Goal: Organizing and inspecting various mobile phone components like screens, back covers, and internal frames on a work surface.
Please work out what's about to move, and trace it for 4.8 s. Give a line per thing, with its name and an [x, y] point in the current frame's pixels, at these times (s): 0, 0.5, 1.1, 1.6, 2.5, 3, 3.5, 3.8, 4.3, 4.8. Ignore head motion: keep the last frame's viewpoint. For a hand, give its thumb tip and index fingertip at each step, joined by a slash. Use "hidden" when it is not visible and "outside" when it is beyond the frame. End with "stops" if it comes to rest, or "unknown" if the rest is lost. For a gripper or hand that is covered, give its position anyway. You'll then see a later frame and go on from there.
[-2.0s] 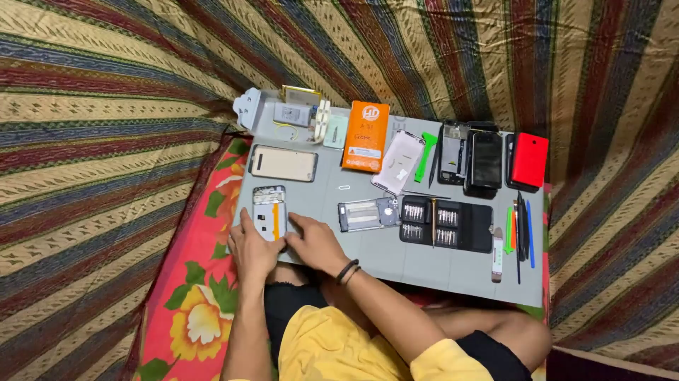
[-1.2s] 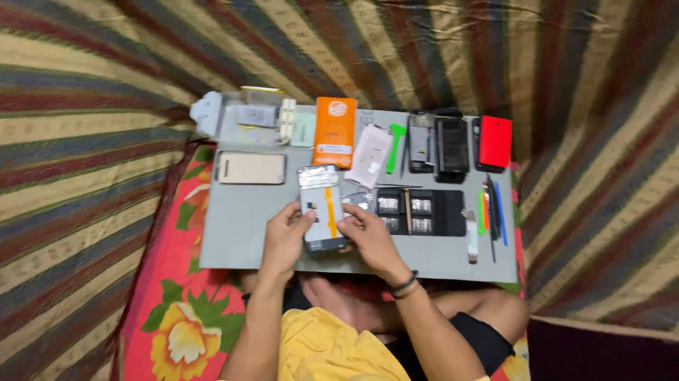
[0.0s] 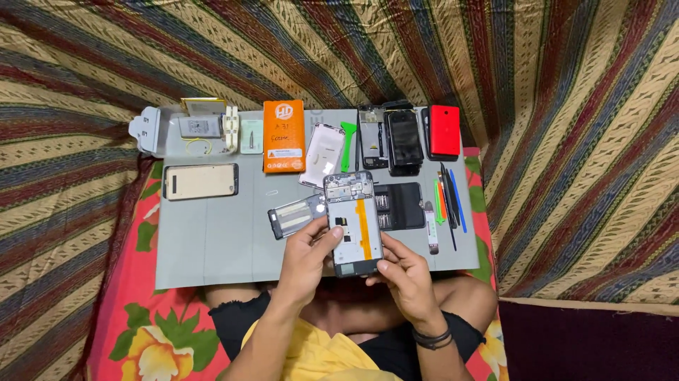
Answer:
opened phone with orange flex cable: [353, 223] [351, 219] [346, 215] [343, 211] [342, 208] [304, 230] [300, 233] [262, 233] [253, 237] [239, 243]
left hand: [336, 233]/[342, 220] [335, 240]/[336, 212] [331, 235]/[332, 209] [332, 235]/[330, 209] [337, 255]/[332, 219] [304, 238]/[308, 230] [297, 238]/[299, 235] [261, 234]/[262, 232] [246, 234]/[247, 230] [232, 238]/[228, 234]
right hand: [382, 265]/[377, 234] [384, 259]/[375, 227] [371, 267]/[370, 224] [362, 258]/[367, 220] [365, 252]/[364, 224] [366, 259]/[352, 237] [475, 357]/outside [335, 220]/[331, 223] [319, 231]/[309, 199] [317, 228]/[309, 198]

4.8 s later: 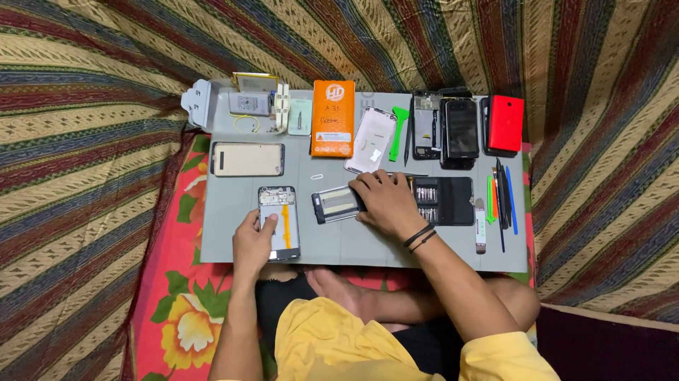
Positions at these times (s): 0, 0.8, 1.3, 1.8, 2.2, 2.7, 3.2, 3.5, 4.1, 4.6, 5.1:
opened phone with orange flex cable: [279, 223] [286, 216] [291, 217] stops
left hand: [272, 217]/[268, 213] [281, 210]/[263, 203] [283, 211]/[268, 203] [279, 211]/[271, 204] [276, 208]/[273, 206] [275, 209]/[274, 208] [336, 162]/[345, 144] [338, 154]/[354, 142] [355, 154]/[354, 145] [360, 147]/[357, 147] [336, 182]/[335, 180]
right hand: [358, 217]/[353, 184] [360, 218]/[353, 188] [342, 234]/[340, 219] [342, 234]/[339, 218] [343, 233]/[340, 218] [344, 233]/[341, 217] [347, 229]/[344, 216] [349, 228]/[346, 215] [349, 229]/[347, 218] [353, 227]/[350, 220] [394, 172]/[393, 167]

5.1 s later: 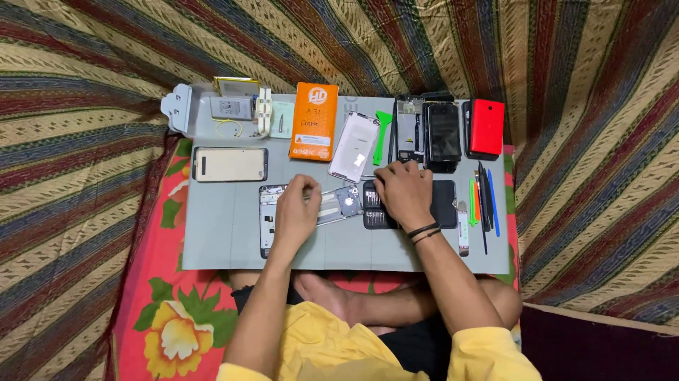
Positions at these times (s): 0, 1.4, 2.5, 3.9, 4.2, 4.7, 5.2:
black tweezers: [390, 144] [390, 144] [390, 144] [421, 177] [450, 179] [499, 195] [493, 193]
thin metal rod tool: hidden [364, 216] [426, 199] hidden hidden hidden hidden
left hand: [319, 189]/[319, 188] [352, 210]/[351, 204] [374, 179]/[370, 172] [405, 216]/[394, 216] [404, 221]/[398, 211] [376, 221]/[377, 215] [372, 223]/[371, 218]
right hand: [378, 178]/[377, 173] [375, 227]/[362, 214] [427, 213]/[430, 208] [405, 209]/[409, 199] [441, 213]/[446, 207] [497, 220]/[505, 215] [497, 216]/[502, 208]

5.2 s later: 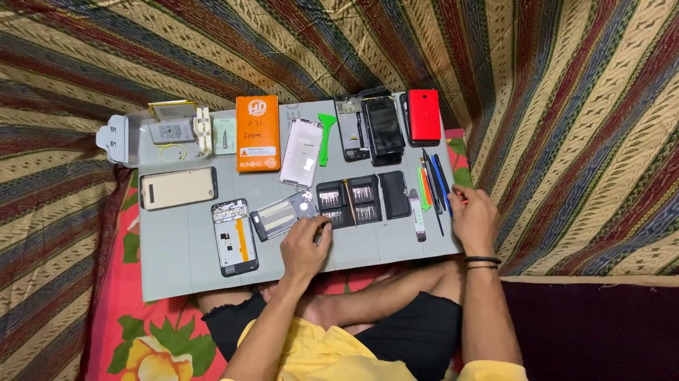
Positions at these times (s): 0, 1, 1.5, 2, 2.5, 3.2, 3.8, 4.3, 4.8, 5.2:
long black spudger: [434, 201] [429, 198] [431, 196] [433, 197] [379, 227] [345, 238] stops
blue plastic pry stick: [442, 187] [442, 187] [442, 187] [442, 187] [442, 187] [442, 187] [442, 187] [434, 186] [430, 186] [428, 172]
left hand: [328, 225]/[327, 220] [327, 227]/[329, 223] [329, 227]/[330, 223] [331, 227]/[331, 224] [375, 226]/[374, 223] [346, 228]/[353, 244] stops
right hand: [450, 198]/[454, 190] [436, 228]/[441, 232] [438, 223]/[443, 226] [440, 224]/[445, 228] [388, 244]/[391, 241] [429, 188]/[435, 185] [453, 190]/[456, 186] [443, 192]/[447, 186] [443, 193]/[450, 185] [420, 197]/[424, 191]

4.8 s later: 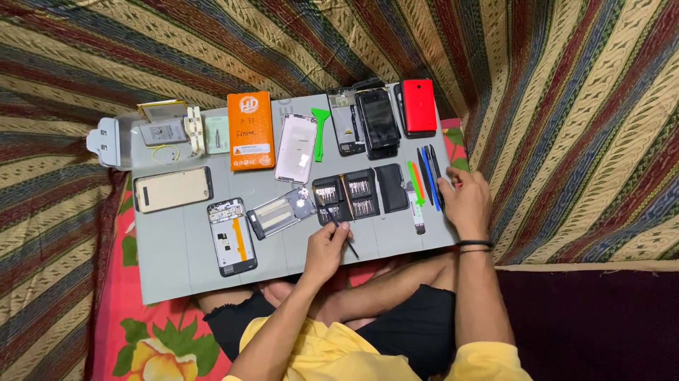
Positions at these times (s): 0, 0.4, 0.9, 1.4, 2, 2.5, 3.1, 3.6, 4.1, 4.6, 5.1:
wide green plastic scraper: [319, 134] [319, 134] [319, 134] [316, 126] [343, 125] [435, 171] [409, 178] stops
flat metal pry blade: [416, 208] [416, 208] [416, 208] [416, 208] [416, 208] [416, 208] [418, 211] [419, 213] [423, 219] [392, 185] [392, 186]
long black spudger: [343, 234] [342, 234] [322, 229] [302, 224] stops
blue plastic pry stick: [426, 178] [423, 164] [419, 178] stops
left hand: [344, 226]/[351, 241] [344, 226]/[350, 241] [326, 226]/[333, 242] [312, 225]/[320, 241] stops
right hand: [440, 185]/[446, 176] [417, 189]/[420, 183] [372, 180]/[372, 174] [312, 152]/[313, 149] [347, 159]/[345, 153] [434, 194]/[439, 180] [404, 199]/[408, 188] [417, 226]/[429, 217] [427, 234]/[432, 227] [397, 202]/[400, 199] [409, 194]/[413, 186]

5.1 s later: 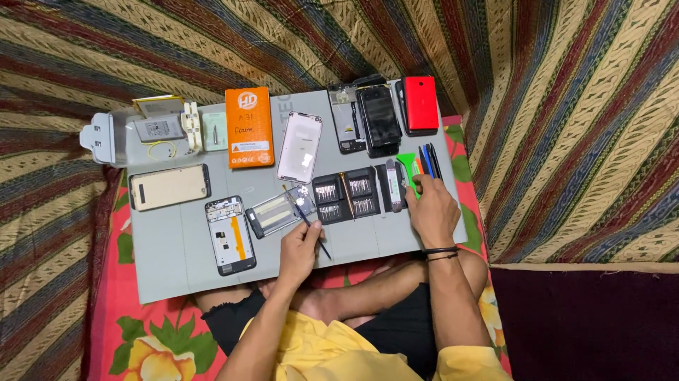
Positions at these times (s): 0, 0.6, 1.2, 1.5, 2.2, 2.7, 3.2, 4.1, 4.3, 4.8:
long black spudger: [308, 223] [308, 223] [312, 224] [321, 221] [375, 190] stops
left hand: [315, 224]/[322, 243] [315, 224]/[322, 243] [316, 224]/[323, 241] [326, 214]/[334, 230] [298, 188]/[287, 177] [308, 181]/[289, 162] [308, 159]/[306, 149] [306, 155]/[307, 144] [307, 156]/[307, 141] [306, 154]/[306, 149]
right hand: [410, 192]/[415, 184] [413, 195]/[418, 185] [394, 201]/[399, 195] [335, 250]/[337, 245] [380, 224]/[392, 216] [381, 214]/[385, 212] stops

